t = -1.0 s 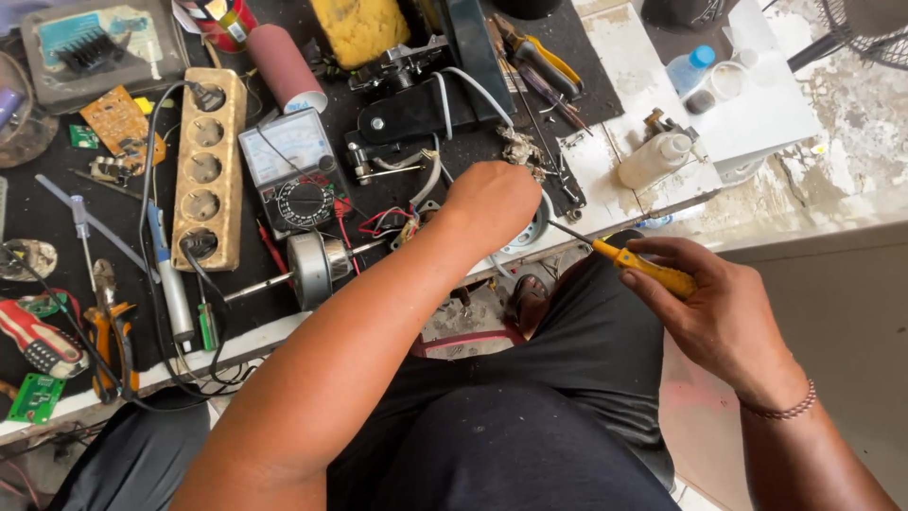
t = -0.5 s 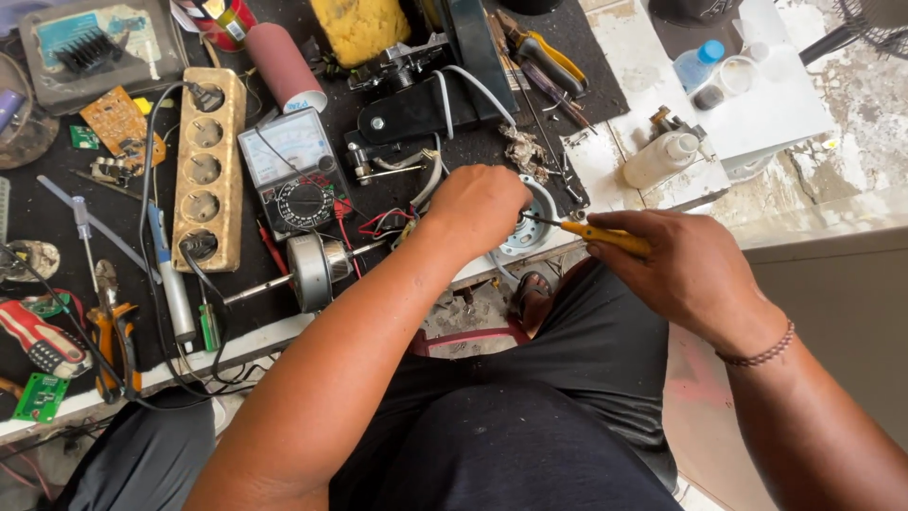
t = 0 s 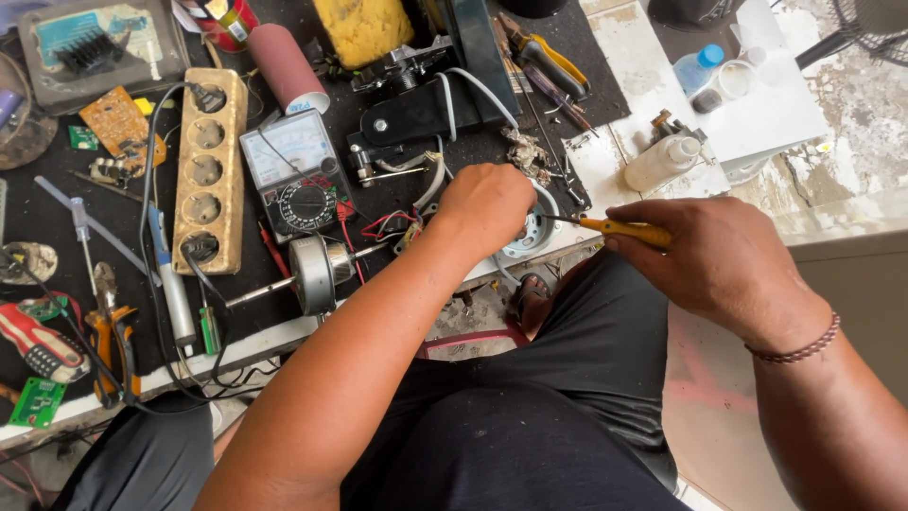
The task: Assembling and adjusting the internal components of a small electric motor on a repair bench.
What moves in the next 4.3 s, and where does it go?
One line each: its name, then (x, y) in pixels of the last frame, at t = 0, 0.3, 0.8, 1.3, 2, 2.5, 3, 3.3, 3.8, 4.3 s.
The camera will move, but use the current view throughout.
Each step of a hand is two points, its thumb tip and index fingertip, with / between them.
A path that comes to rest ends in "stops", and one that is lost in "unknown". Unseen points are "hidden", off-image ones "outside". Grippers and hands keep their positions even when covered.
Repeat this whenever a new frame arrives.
yellow-handled screwdriver: (607, 227) (603, 225) (595, 225) (592, 228) (591, 223) (582, 216) (578, 215) (575, 212) (568, 211) (558, 207)
left hand: (491, 209)/(503, 223) (495, 209)/(505, 227) (500, 209)/(508, 228) (500, 205)/(509, 223) (499, 205)/(509, 227) (502, 209)/(509, 230) (507, 213)/(512, 230) stops
right hand: (614, 242)/(618, 220) (606, 240)/(608, 219) (589, 234)/(592, 219) (596, 235)/(591, 219) (589, 225)/(588, 223) (579, 220)/(578, 217) (578, 218)/(574, 220) (577, 215)/(581, 225) (570, 212)/(582, 226) (559, 205)/(577, 218)

